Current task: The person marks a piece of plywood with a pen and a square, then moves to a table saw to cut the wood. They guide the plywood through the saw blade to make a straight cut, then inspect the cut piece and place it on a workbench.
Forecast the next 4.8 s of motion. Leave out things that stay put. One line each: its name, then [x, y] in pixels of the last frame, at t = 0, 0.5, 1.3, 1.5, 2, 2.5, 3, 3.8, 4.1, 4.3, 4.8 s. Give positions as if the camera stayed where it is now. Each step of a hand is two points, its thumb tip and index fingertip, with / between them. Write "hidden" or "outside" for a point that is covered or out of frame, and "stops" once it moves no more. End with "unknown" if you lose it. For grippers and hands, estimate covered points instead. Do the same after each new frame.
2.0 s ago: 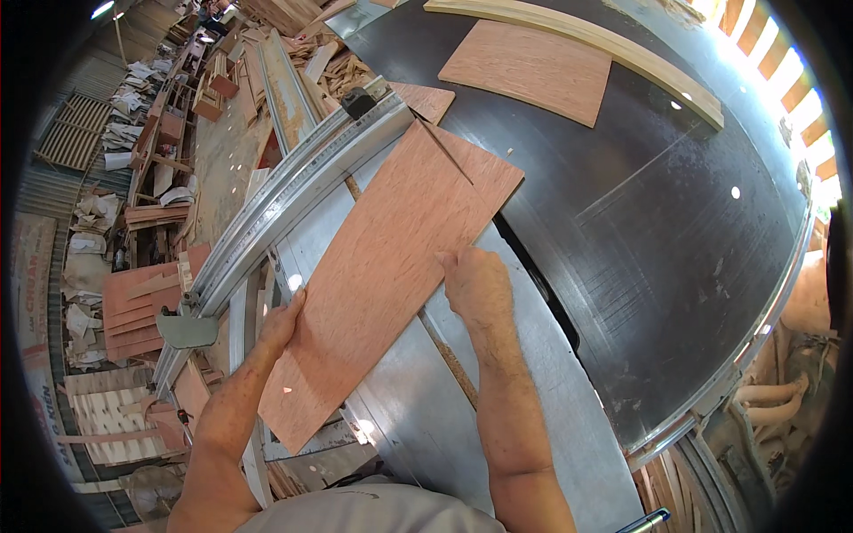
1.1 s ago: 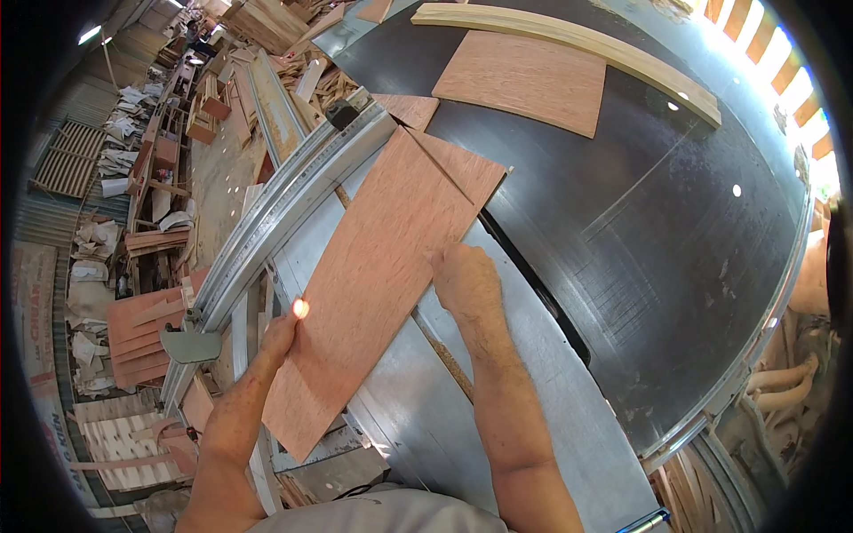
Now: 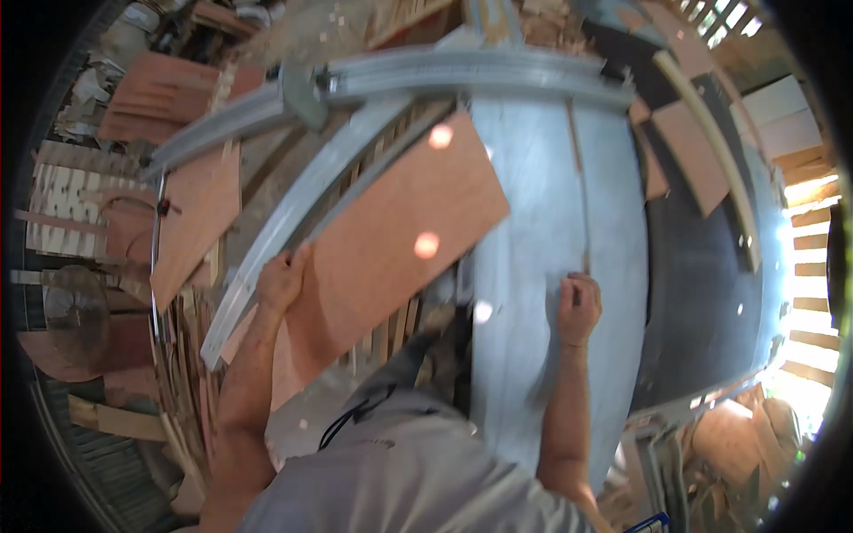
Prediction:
long plywood panel with angled end: [373, 253] [295, 393] [258, 470] [246, 470] [218, 462] [195, 426] [157, 338] [157, 227] [166, 168] [177, 134] [213, 65]
long plywood panel with slanted end: [197, 220] [197, 220] [197, 220] [197, 220] [197, 220] [208, 313] [129, 297] [172, 138] [203, 101] [223, 61] [265, 29]
blue ballpoint pen: [646, 524] [646, 524] [287, 412] [253, 384] [258, 308] [284, 332] [223, 337] [225, 147] [259, 119] [276, 72] hidden
metal sliding saw table with fence: [553, 253] [136, 441] [136, 441] [136, 441] [136, 441] [136, 441] [136, 441] hidden hidden hidden hidden
left hand: [307, 247]/[294, 264] [253, 432]/[265, 443] [260, 505]/[277, 510] [248, 502]/[264, 506] [219, 488]/[235, 493] [184, 422]/[192, 430] [153, 350]/[154, 354] [151, 231]/[153, 239] [158, 181]/[161, 188] [166, 151]/[168, 159] [199, 78]/[202, 85]
right hand: [565, 280]/[572, 279] [440, 417]/[459, 401] outside [145, 486]/[146, 479] [201, 314]/[213, 324] [174, 343]/[182, 333] [118, 326]/[122, 316] [161, 153]/[163, 157] [198, 112]/[197, 116] [217, 70]/[217, 72] [260, 39]/[265, 39]

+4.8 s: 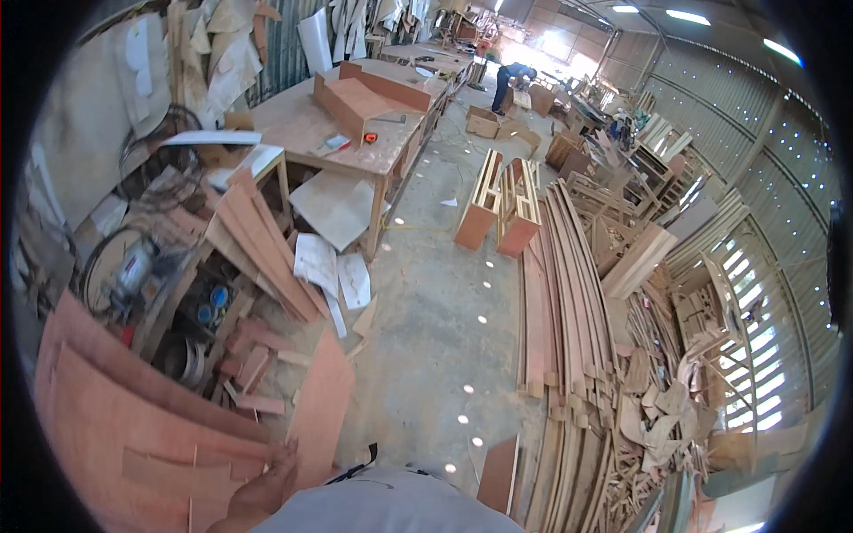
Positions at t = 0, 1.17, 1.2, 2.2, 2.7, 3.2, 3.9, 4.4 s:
long plywood panel with angled end: [320, 413] [406, 123] [406, 122] [387, 91] [405, 79] [402, 73] [398, 86] [384, 94]
long plywood panel with slanted end: [498, 480] [509, 171] [507, 166] [451, 87] [419, 84] [422, 74] stops
blue ballpoint pen: hidden [523, 194] [522, 188] [469, 82] [429, 72] [432, 68] [408, 81] [396, 87]
left hand: [293, 441]/[287, 444] [401, 128]/[397, 139] [401, 126]/[397, 137] [393, 96]/[393, 105] [414, 90]/[417, 96] [413, 84]/[416, 90] [409, 84]/[402, 85] [394, 102]/[391, 108]
right hand: [500, 513]/[508, 518] [517, 190]/[518, 195] [516, 185]/[518, 190] [464, 81]/[463, 86] [425, 73]/[422, 77] [427, 69]/[427, 71] [401, 77]/[402, 79] [386, 84]/[388, 86]

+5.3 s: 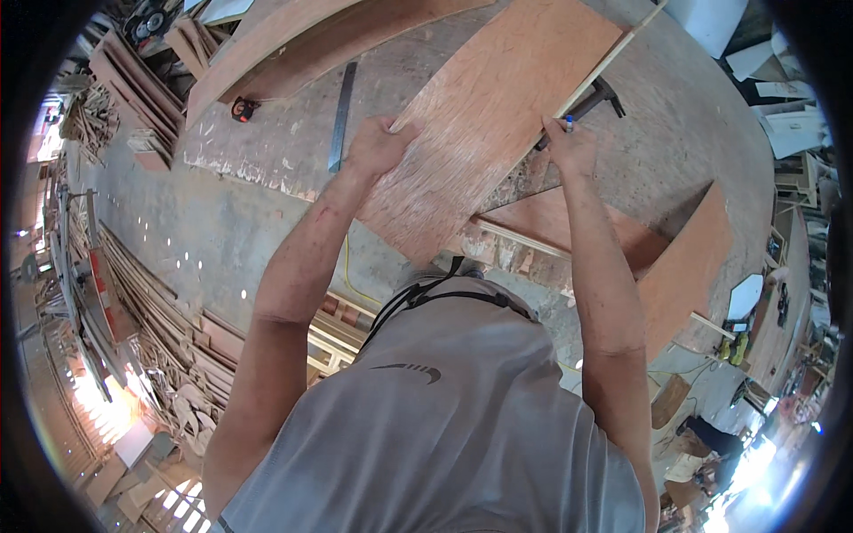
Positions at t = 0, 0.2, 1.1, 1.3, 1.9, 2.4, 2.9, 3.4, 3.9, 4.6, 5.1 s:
long plywood panel with angled end: [473, 127] [487, 122] [506, 109] [501, 106] [472, 92] [459, 103] [460, 93] stops
long plywood panel with slanted end: [682, 273] [682, 273] [682, 273] [682, 273] [682, 273] [682, 273] [682, 273] [682, 273] [698, 303] [703, 296] [681, 273]
blue ballpoint pen: [565, 125] [574, 129] [567, 141] [565, 140] [615, 241] [733, 517] [591, 192] [606, 149] stops
left hand: [421, 127]/[413, 133] [429, 130]/[418, 135] [433, 128]/[424, 130] [430, 129]/[421, 130] [390, 114]/[384, 127] [389, 120]/[381, 128] [344, 193]/[347, 196] [344, 185]/[349, 184] [587, 304]/[589, 292] [688, 272]/[689, 265] [665, 298]/[643, 313]
right hand: [546, 119]/[549, 131] [553, 122]/[555, 132] [551, 127]/[549, 134] [546, 125]/[545, 131] [621, 208]/[612, 197] unknown

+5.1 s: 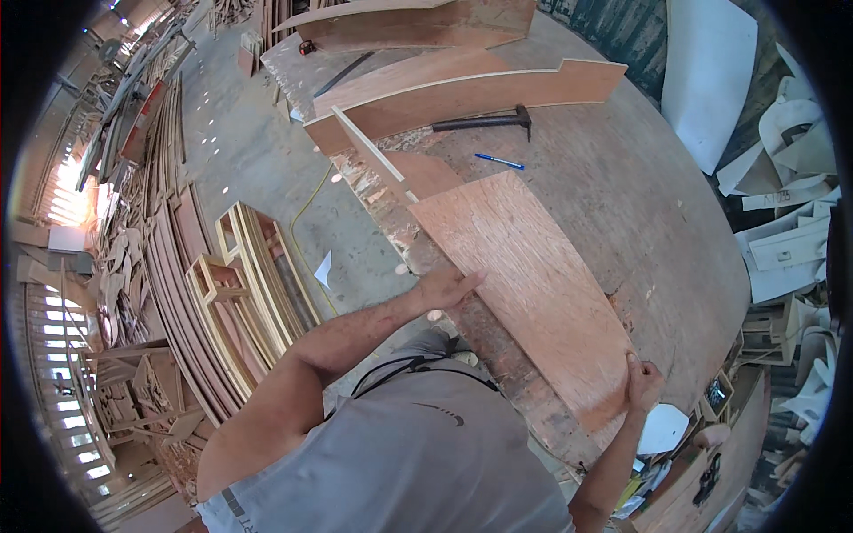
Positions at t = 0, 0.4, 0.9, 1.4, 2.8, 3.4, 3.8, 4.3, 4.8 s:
long plywood panel with slanted end: [533, 286] [532, 293] [572, 340] [590, 356] [592, 357] [593, 355] [592, 357] [555, 325] [529, 282]
left hand: [485, 278]/[463, 301] [577, 327]/[590, 299] [604, 341]/[594, 311] [600, 306]/[587, 287] [605, 302]/[591, 284] [605, 296]/[591, 283] [599, 300]/[589, 282] [605, 340]/[589, 308] [613, 344]/[624, 298]
right hand: [631, 359]/[636, 372] [621, 356]/[628, 374] [610, 444]/[615, 442] [585, 428]/[592, 427] [594, 432]/[602, 430] [590, 430]/[595, 428] [587, 430]/[594, 430] [590, 438]/[587, 435] [609, 436]/[603, 439]

